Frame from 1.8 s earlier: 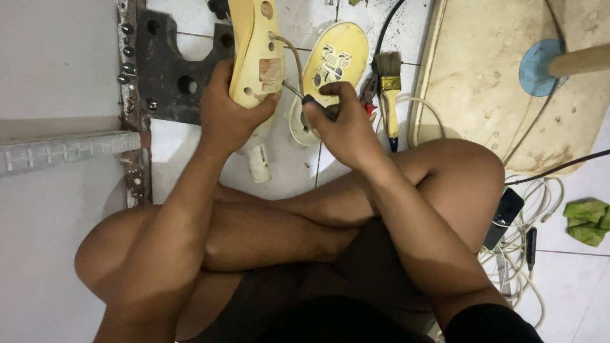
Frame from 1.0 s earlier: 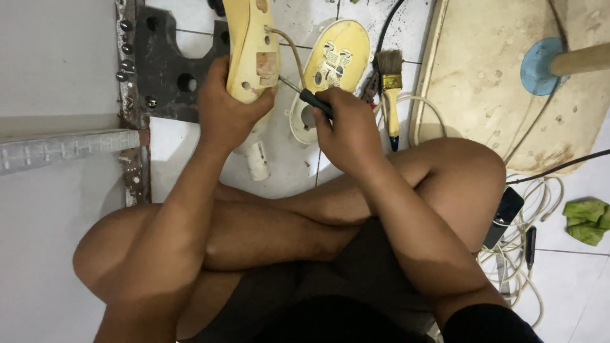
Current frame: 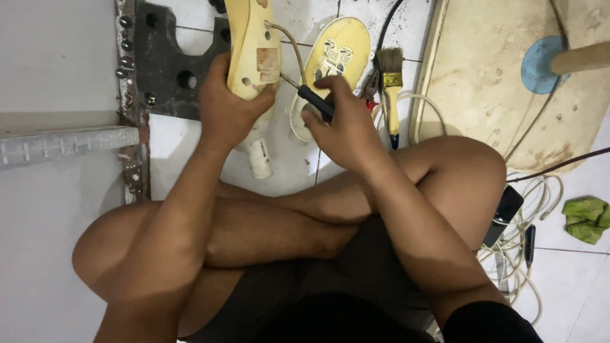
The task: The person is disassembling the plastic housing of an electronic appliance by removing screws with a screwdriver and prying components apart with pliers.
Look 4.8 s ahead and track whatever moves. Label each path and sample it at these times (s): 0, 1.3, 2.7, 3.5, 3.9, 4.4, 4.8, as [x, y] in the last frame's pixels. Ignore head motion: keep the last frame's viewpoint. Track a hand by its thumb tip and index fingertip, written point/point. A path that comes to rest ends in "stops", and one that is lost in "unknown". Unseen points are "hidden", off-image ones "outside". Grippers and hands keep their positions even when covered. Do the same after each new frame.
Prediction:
yellow plastic fan neck housing: [254, 61] [243, 68] [267, 70] [311, 103] stops
black-handled screwdriver: [309, 94] [331, 157] [364, 103] [386, 70] [387, 73] [377, 74] [375, 75]
beige power cord: [297, 53] [310, 108] [321, 116] [355, 166] stops
left hand: [271, 91]/[242, 59] [254, 79]/[232, 51] [265, 114]/[252, 62] [292, 149]/[287, 113] stops
right hand: [310, 110]/[318, 91] [339, 170]/[327, 154] [335, 126]/[342, 118] [362, 64]/[360, 54] [359, 72]/[362, 68] [353, 75]/[354, 69] [349, 71]/[350, 66]

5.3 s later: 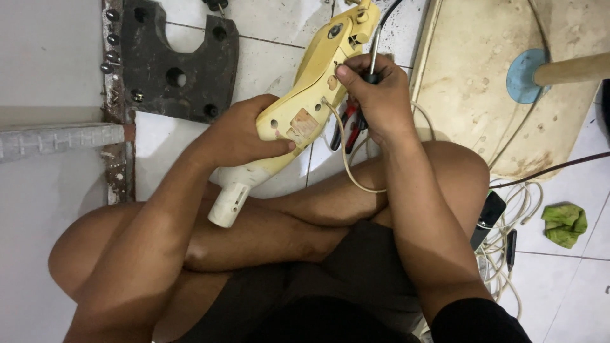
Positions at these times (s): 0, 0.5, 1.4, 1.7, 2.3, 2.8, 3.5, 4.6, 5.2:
yellow plastic fan neck housing: [306, 107] [277, 88] [272, 82] [272, 83] [272, 81] [274, 82] [279, 76] [278, 73] [281, 72]
black-handled screwdriver: [371, 76] [360, 83] [336, 80] [334, 80] [340, 79] [336, 73] [339, 82] [336, 71] [338, 73]
beige power cord: [347, 168] [332, 150] [322, 147] [322, 147] [322, 148] [325, 145] [326, 143] stops
left hand: [287, 151]/[281, 112] [264, 129]/[257, 92] [262, 127]/[250, 84] [263, 128]/[252, 85] [260, 132]/[250, 89] [264, 133]/[253, 92] [272, 131]/[253, 93] [265, 127]/[244, 88] [268, 127]/[246, 90]
right hand: [342, 71]/[347, 69] [347, 83]/[351, 52] [331, 91]/[331, 64] [329, 91]/[329, 64] [348, 96]/[339, 66] [341, 86]/[340, 72] [352, 74]/[337, 92] [343, 75]/[347, 74] [343, 77]/[346, 81]

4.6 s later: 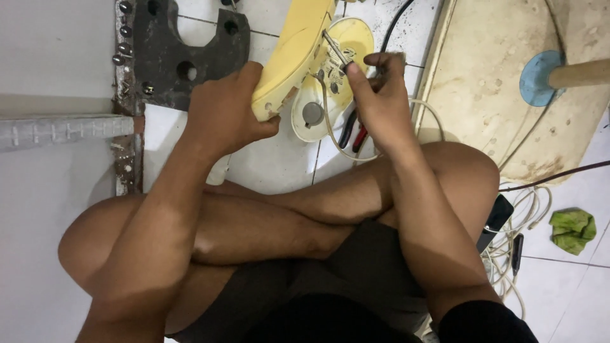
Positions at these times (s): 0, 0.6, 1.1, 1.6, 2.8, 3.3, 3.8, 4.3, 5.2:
yellow plastic fan neck housing: [288, 67] [292, 65] [299, 57] [300, 61] [258, 61] [265, 57] [249, 78] stops
black-handled screwdriver: [347, 67] [349, 69] [347, 73] [357, 90] [363, 94] [333, 109] [325, 109] [331, 102] [346, 99]
beige power cord: [333, 138] [331, 137] [324, 141] [319, 144] [315, 111] [263, 63] [256, 80] [247, 101] [247, 101]
left hand: [273, 121]/[253, 81] [275, 121]/[254, 82] [280, 117]/[261, 80] [275, 106]/[267, 58] [268, 90]/[241, 56] [276, 83]/[263, 51] [296, 102]/[288, 102] [149, 34]/[149, 32] [109, 57]/[115, 58]
right hand: [355, 70]/[359, 70] [354, 73]/[357, 77] [355, 67]/[338, 76] [365, 67]/[347, 59] [365, 71]/[361, 54] [331, 93]/[317, 55] [331, 94]/[318, 48] [335, 84]/[324, 43] [353, 73]/[344, 33]

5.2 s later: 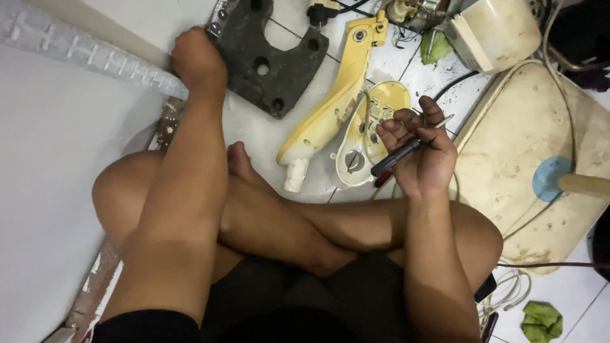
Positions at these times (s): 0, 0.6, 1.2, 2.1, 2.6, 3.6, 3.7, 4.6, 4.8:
yellow plastic fan neck housing: [332, 103] [345, 96] [341, 92] [347, 106] [347, 106] [347, 106] [344, 114] [369, 118] [358, 108]
black-handled screwdriver: [407, 150] [416, 160] [423, 169] [522, 196] [544, 204] [525, 273] [517, 290] [333, 336] [331, 316]
oval cream plastic cover: [372, 131] [372, 131] [383, 153] [566, 103] [584, 121] outside [609, 199] [410, 209] [396, 187]
beige power cord: [367, 133] [367, 133] [367, 133] [367, 133] [434, 170] [368, 153] [368, 153] [457, 210] [451, 167]
left hand: [200, 42]/[203, 44] [342, 128]/[325, 91] [343, 119]/[325, 94] [341, 140]/[337, 85] [412, 165]/[410, 161] [331, 165]/[310, 117] [333, 156]/[310, 121] [365, 158]/[377, 141] [366, 150]/[352, 129]
right hand: [421, 131]/[424, 99] [349, 167]/[359, 142] [404, 170]/[399, 157] [555, 157]/[554, 138] [572, 162]/[575, 152] [579, 221]/[563, 227] [577, 230]/[559, 234] [366, 274]/[354, 252] [358, 253]/[353, 242]

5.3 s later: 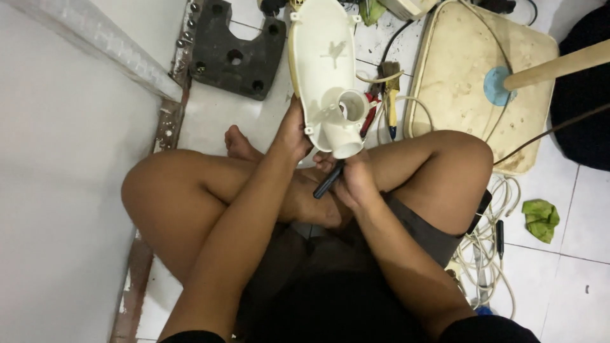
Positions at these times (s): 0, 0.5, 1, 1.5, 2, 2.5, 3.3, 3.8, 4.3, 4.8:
yellow plastic fan neck housing: [293, 62] [296, 55] [291, 60] [297, 16] [298, 35] outside outside hidden hidden hidden
black-handled screwdriver: [332, 178] [335, 169] [341, 165] [347, 167] [347, 163] [345, 137] [251, 117] stops
oval cream plastic cover: [326, 76] [334, 80] [326, 79] [324, 86] [331, 70] [283, 51] [302, 58] [316, 55] [324, 50] [327, 51]
red and black pliers: [370, 107] [370, 107] [370, 107] [370, 107] [370, 107] [370, 107] [372, 103] [391, 90] [356, 104] [351, 100]
beige power cord: [376, 80] [381, 85] [377, 83] [364, 76] [390, 75] [356, 53] [367, 59] [366, 55] [388, 52] [388, 55]
left hand: [308, 90]/[314, 91] [294, 89]/[319, 92] [294, 89]/[318, 90] [299, 86]/[323, 87] [294, 71]/[327, 67] [258, 62]/[293, 43] [267, 58]/[301, 52] [265, 42]/[317, 41] [284, 53]/[320, 47] [291, 50]/[321, 44]
right hand: [339, 146]/[336, 140] [334, 142]/[337, 136] [340, 142]/[341, 138] [347, 134]/[345, 137] [351, 111]/[342, 128] [341, 121]/[336, 107] [355, 117]/[385, 104] [386, 97]/[402, 78] [337, 119]/[370, 67] [337, 117]/[378, 60]

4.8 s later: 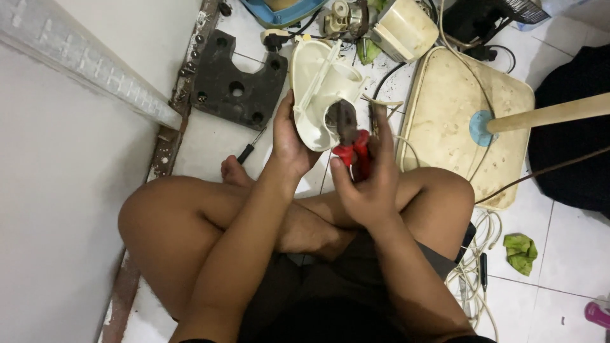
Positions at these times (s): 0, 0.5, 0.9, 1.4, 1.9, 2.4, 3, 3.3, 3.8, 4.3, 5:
oval cream plastic cover: [324, 93] [331, 100] [319, 99] [309, 97] [309, 93] [303, 87] [323, 87] [326, 88] [319, 88] stops
red and black pliers: [351, 145] [419, 177] [428, 162] [352, 151] [312, 185] [346, 163] [362, 152] [395, 166] [357, 130] [353, 127] [367, 118]
beige power cord: [379, 102] [386, 110] [378, 99] [371, 99] [370, 95] [366, 88] [381, 95] [373, 93] [380, 93] [380, 92] [387, 91]
left hand: [290, 90]/[319, 87] [292, 83]/[327, 87] [284, 89]/[322, 91] [273, 78]/[317, 86] [271, 81]/[312, 84] [267, 84]/[308, 83] [285, 91]/[317, 86] [287, 88]/[317, 88] [283, 89]/[316, 89] [286, 90]/[315, 85] [289, 92]/[315, 83]
right hand: [336, 159]/[377, 112] [399, 172]/[426, 175] [430, 148]/[439, 132] [352, 152]/[355, 141] [322, 190]/[315, 175] [349, 171]/[355, 165] [350, 151]/[367, 138] [371, 156]/[385, 142] [357, 150]/[377, 136] [354, 155]/[374, 134] [365, 142]/[386, 122]

